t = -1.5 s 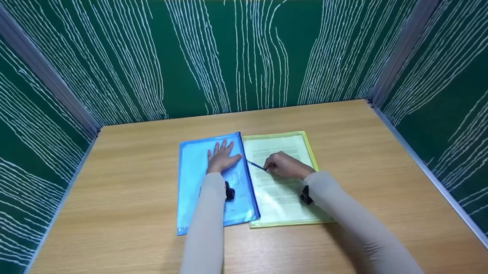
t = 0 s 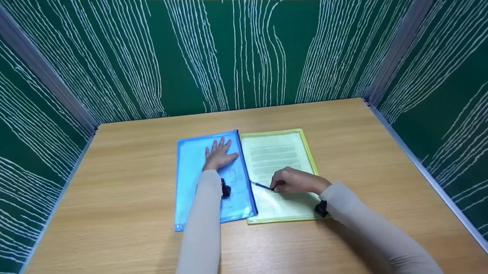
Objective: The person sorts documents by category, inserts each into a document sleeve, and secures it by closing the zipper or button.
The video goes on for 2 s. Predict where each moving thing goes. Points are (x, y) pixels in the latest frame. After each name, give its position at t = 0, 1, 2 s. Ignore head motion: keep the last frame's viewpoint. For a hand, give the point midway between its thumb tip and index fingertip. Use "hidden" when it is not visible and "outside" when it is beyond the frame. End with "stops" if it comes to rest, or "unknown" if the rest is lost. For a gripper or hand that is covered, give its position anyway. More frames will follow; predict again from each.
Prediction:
right hand: (282, 188) (291, 206) (297, 219)

